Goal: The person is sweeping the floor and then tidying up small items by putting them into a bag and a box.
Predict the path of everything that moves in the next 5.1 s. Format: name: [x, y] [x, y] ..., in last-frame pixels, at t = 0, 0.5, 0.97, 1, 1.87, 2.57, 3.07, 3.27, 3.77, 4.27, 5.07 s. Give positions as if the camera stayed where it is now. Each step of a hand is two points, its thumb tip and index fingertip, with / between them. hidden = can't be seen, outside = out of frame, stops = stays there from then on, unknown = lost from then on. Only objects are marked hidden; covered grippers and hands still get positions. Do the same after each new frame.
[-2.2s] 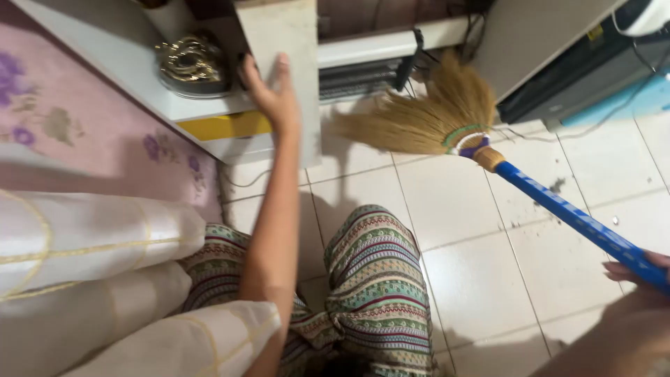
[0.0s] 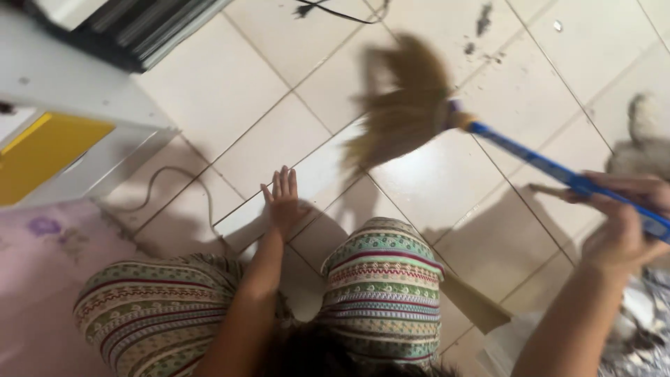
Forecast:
straw broom with blue handle: [492, 137] [484, 162] [479, 179] [478, 180] hidden [385, 99] [480, 92] [542, 87] [568, 97] [567, 95] outside
long red-brown and white board: [304, 183] [318, 156] [313, 141] [313, 142] [305, 143] [289, 161] [284, 171] [271, 164] [258, 162] [268, 155] [268, 155]
left hand: [315, 206]/[291, 169] [307, 181]/[297, 161] [291, 166]/[281, 140] [290, 165]/[278, 136] [289, 208]/[261, 176] [254, 232]/[229, 189] [235, 236]/[217, 200] [230, 234]/[203, 194] [251, 210]/[206, 189] [441, 131]/[454, 148] [451, 354]/[413, 296]

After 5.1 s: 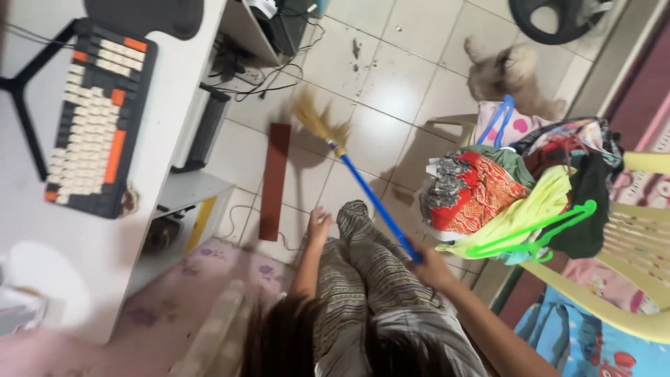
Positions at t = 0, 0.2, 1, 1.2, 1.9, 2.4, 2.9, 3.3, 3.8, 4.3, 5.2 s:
straw broom with blue handle: [353, 170] [365, 173] [393, 140] [399, 135] [389, 286] [420, 172] [363, 269] [420, 180] [376, 290] [412, 165] [408, 197]
left hand: [331, 217]/[324, 210] [319, 240]/[312, 232] [329, 236]/[326, 223] [338, 207]/[336, 197] [301, 65]/[306, 56] [345, 93]/[350, 89] [322, 202]/[318, 193] [278, 218]/[279, 217] [322, 197]/[323, 190] [307, 187]/[305, 185] [324, 168]/[333, 162]
right hand: [402, 271]/[402, 240] [423, 270]/[420, 237] [423, 215]/[418, 198] [432, 229]/[433, 205] [349, 291]/[358, 294] [355, 241]/[374, 233] [312, 292]/[326, 287] [359, 223]/[372, 218] [326, 319]/[341, 316] [353, 217]/[366, 211] [348, 238]/[359, 231]

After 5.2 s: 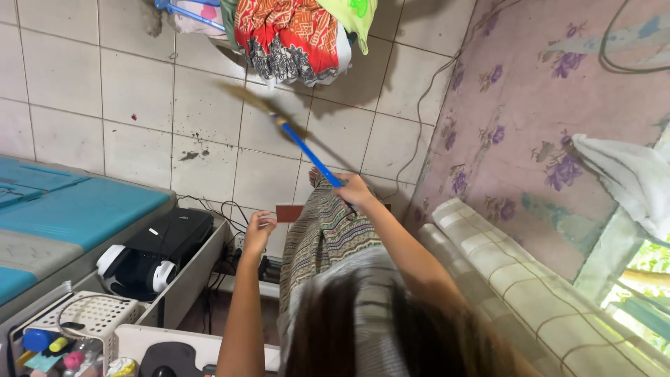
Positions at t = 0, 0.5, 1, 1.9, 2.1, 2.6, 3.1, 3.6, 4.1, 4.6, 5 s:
straw broom with blue handle: [290, 132] [481, 91] [457, 51] [447, 50] [466, 0] [436, 22] outside [375, 107] [408, 140] [201, 128] [140, 129]
left hand: [276, 224]/[270, 213] [305, 208]/[301, 197] [333, 172]/[328, 161] [348, 202]/[344, 194] [355, 181]/[351, 176] [350, 182]/[345, 177] [352, 193]/[348, 186] [329, 216]/[326, 208] [244, 252]/[242, 247] [190, 252]/[180, 246] [107, 249]/[53, 256]
right hand: [340, 196]/[335, 178] [496, 207]/[502, 179] [479, 93]/[477, 93] [503, 79]/[501, 76] [570, 64]/[558, 44] [473, 63]/[472, 57] [516, 24]/outside [446, 148]/[440, 136] [431, 184]/[429, 181] [292, 188]/[282, 167] [285, 158]/[262, 141]

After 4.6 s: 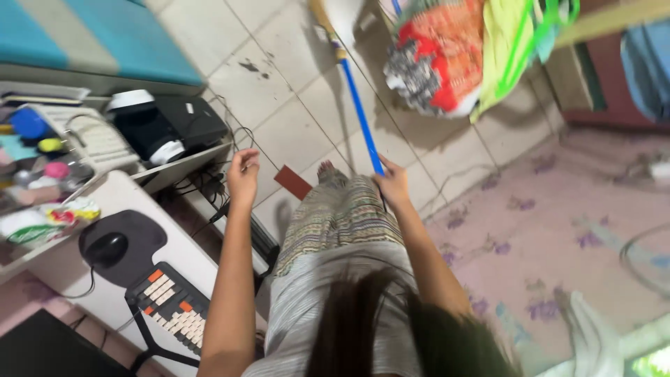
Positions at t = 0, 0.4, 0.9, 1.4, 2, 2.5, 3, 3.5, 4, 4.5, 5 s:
straw broom with blue handle: [348, 73] [322, 39] [336, 190] [360, 152] [419, 249] [350, 168] [400, 210] [287, 22] [300, 105] [212, 42] [193, 41]
left hand: [258, 160]/[254, 150] [228, 112]/[185, 82] [228, 152]/[167, 147] [352, 341]/[331, 358] [381, 330]/[363, 339] [421, 358]/[408, 365] [376, 303]/[360, 306] [339, 229]/[323, 227] [235, 146]/[216, 137] [164, 151]/[150, 143] [143, 94]/[128, 82]
right hand: [374, 176]/[377, 153] [411, 157]/[403, 130] [468, 129]/[435, 131] [395, 142]/[398, 139] [478, 189]/[458, 191] [413, 156]/[405, 150] [449, 168]/[434, 168] [390, 6]/[375, 2] [353, 86]/[345, 87] [266, 41]/[262, 39] [266, 41]/[264, 43]

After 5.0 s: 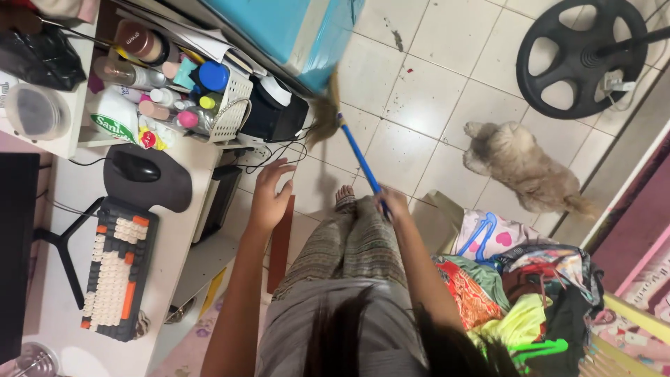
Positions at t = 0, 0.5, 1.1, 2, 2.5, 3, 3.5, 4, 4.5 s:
straw broom with blue handle: [348, 134] [407, 108] [434, 120] [463, 115] [398, 177] [431, 71] outside [434, 59] outside
left hand: [291, 182]/[293, 168] [290, 196]/[292, 183] [320, 188]/[324, 175] [344, 75]/[353, 69] [349, 62]/[360, 54] outside outside outside outside
right hand: [380, 194]/[378, 189] [424, 193]/[426, 183] [441, 193]/[444, 179] [419, 188]/[428, 181] [386, 209]/[383, 209] [425, 173]/[426, 164] [467, 30]/[465, 30] [484, 117]/[479, 109] [569, 42]/[573, 30]

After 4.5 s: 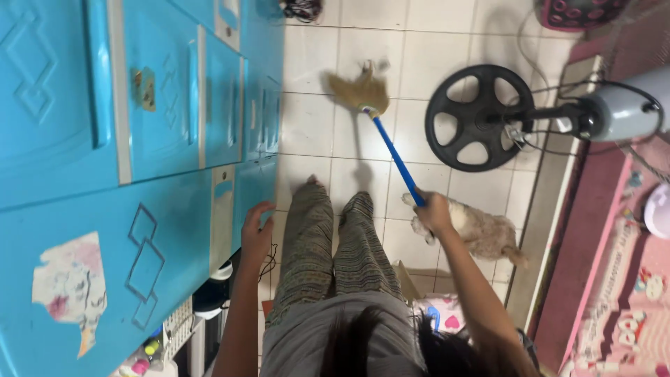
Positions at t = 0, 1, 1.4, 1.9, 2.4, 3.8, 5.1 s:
straw broom with blue handle: [380, 129] [375, 122] [353, 169] [365, 323] outside outside outside
left hand: [272, 216]/[274, 205] [282, 150]/[288, 139] [323, 174]/[336, 164] [362, 278]/[389, 276] outside outside outside
right hand: [415, 207]/[417, 192] [397, 239]/[403, 214] [343, 287]/[351, 262] [324, 373]/[338, 355] outside outside outside

